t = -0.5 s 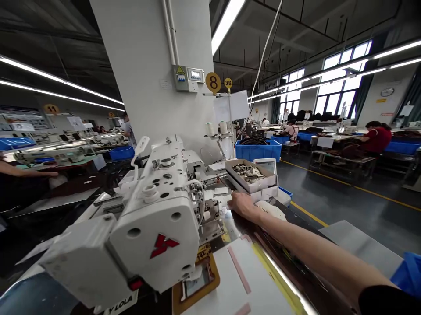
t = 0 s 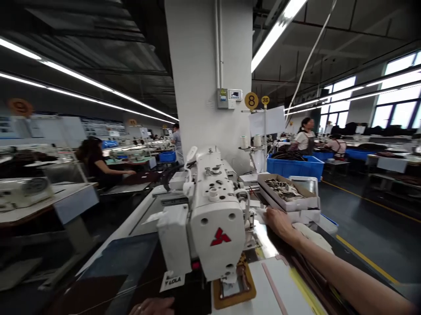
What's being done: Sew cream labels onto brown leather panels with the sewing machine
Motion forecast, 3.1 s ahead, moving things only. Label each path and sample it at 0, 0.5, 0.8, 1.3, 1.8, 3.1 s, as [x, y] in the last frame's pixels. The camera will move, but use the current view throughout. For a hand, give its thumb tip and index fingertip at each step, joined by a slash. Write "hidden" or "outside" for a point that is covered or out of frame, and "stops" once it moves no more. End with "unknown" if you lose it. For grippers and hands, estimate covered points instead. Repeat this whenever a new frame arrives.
small white paper slip: hidden [271, 214] outside outside [235, 284] [234, 284]

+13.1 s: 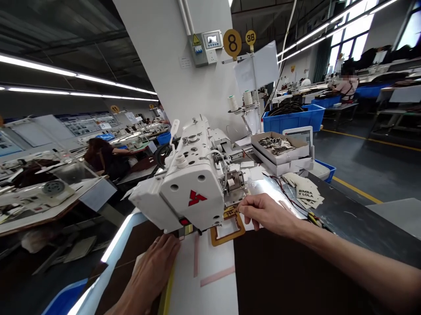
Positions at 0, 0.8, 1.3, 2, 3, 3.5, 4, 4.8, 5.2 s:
plain brown leather panel: [289, 276] [289, 276] [289, 276] [273, 279] [275, 274] [282, 264] [276, 264] [252, 267] [238, 267]
right hand: [242, 209]/[244, 218] [234, 198]/[231, 203] [253, 212]/[253, 216] [259, 246]/[259, 246] [274, 222]/[278, 225] [292, 220]/[289, 218] [269, 231]/[274, 227] [252, 263]/[243, 240] [258, 274]/[245, 249]

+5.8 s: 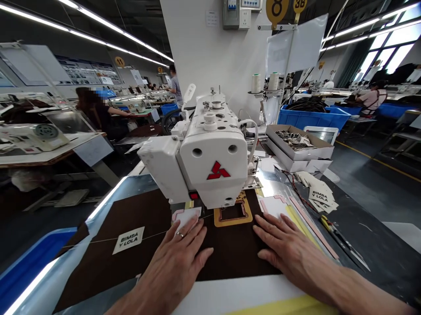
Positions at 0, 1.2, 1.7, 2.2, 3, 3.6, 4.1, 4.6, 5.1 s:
plain brown leather panel: [232, 241] [232, 224] [232, 217] [232, 223] stops
left hand: [213, 253]/[211, 229] [206, 263]/[214, 240] unknown
right hand: [259, 251]/[250, 228] [265, 238]/[255, 226] [271, 248]/[261, 236] [272, 248]/[263, 239] [276, 252]/[262, 241] [273, 250]/[262, 237] [274, 251]/[263, 240] [271, 249]/[261, 236] [271, 247]/[260, 237]

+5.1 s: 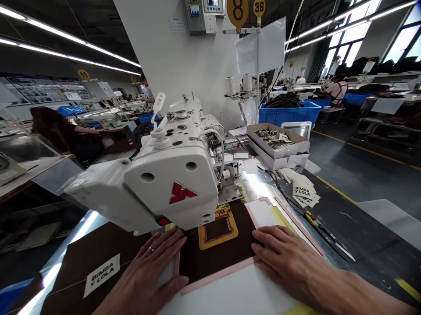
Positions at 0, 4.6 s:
right hand: [260, 259]/[249, 250] [216, 197]/[208, 176]

